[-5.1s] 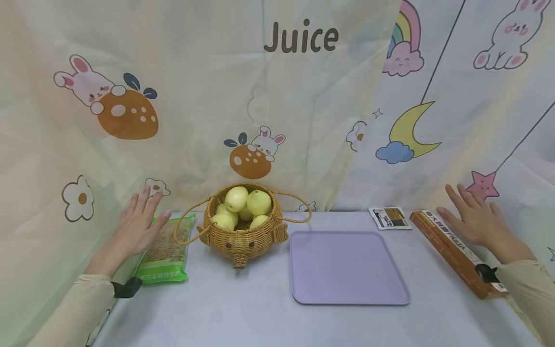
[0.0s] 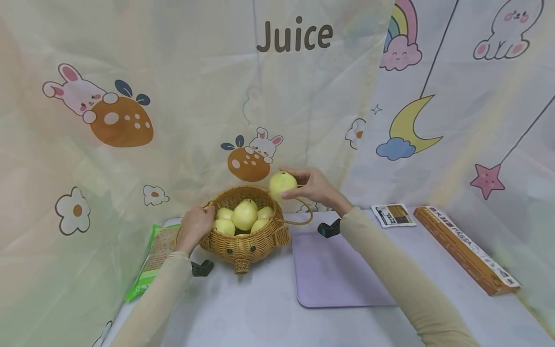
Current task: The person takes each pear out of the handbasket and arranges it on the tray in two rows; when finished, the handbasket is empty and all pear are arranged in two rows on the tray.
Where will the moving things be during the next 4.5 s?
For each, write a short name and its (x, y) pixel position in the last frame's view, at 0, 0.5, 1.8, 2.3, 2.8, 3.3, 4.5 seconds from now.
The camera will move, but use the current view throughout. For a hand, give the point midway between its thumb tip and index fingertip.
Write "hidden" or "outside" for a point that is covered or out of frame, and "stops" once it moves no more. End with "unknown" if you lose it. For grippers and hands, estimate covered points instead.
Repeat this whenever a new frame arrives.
yellow pear: (283, 186) (302, 185) (326, 232) (313, 239) (308, 238) (305, 239) (302, 240)
right hand: (282, 182) (301, 182) (327, 228) (315, 237) (311, 236) (308, 237) (321, 223)

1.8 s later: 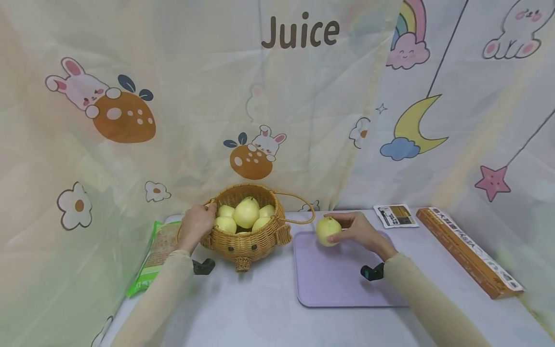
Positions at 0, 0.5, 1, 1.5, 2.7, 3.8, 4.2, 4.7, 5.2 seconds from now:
yellow pear: (329, 231) (315, 239) (311, 238) (307, 238) stops
right hand: (329, 228) (317, 237) (313, 235) (310, 237) (323, 222) (273, 204) (257, 202) (254, 209) (246, 211)

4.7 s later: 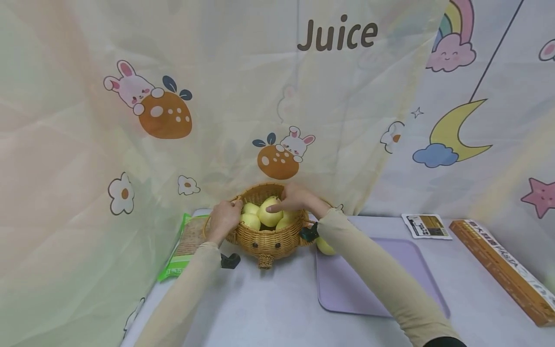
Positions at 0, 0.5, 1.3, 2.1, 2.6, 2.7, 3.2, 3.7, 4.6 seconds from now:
yellow pear: (271, 211) (270, 211) (270, 211) (272, 199) (281, 193) (285, 192) (311, 188) (342, 197) (369, 228)
right hand: (279, 208) (272, 210) (267, 209) (270, 194) (280, 191) (285, 190) (311, 187) (343, 196) (371, 226)

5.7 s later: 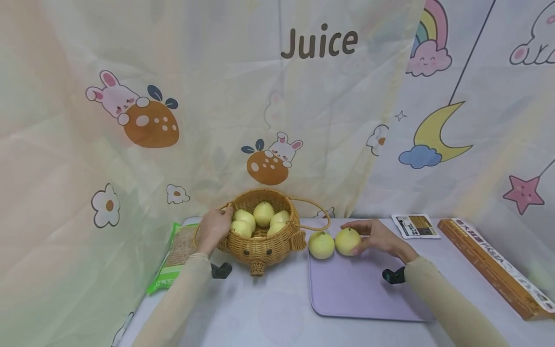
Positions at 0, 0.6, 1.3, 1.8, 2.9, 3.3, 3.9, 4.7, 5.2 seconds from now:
right hand: (350, 240) (349, 244) (349, 246) (346, 232) (272, 197) (250, 193) (242, 195) (240, 223) (238, 228)

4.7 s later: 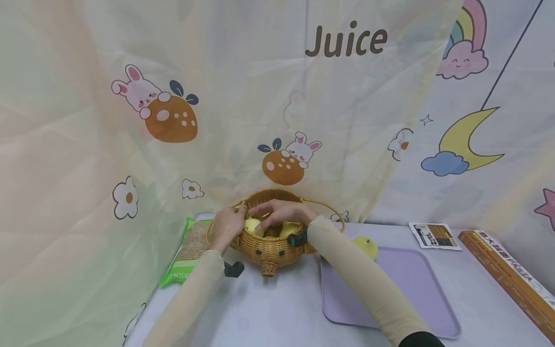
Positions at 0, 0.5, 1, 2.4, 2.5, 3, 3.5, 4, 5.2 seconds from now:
yellow pear: (253, 228) (253, 227) (254, 227) (296, 200) (300, 199) (331, 202) (362, 205) (383, 217) (393, 249)
right hand: (254, 222) (252, 227) (254, 229) (293, 195) (297, 193) (328, 194) (360, 198) (382, 209) (392, 242)

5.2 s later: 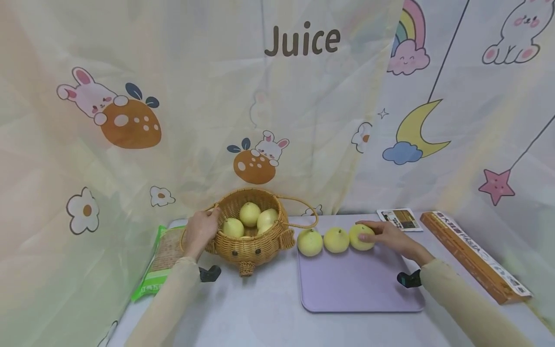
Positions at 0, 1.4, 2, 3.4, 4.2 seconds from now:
right hand: (362, 230) (320, 192) (263, 184) (229, 216) (230, 229)

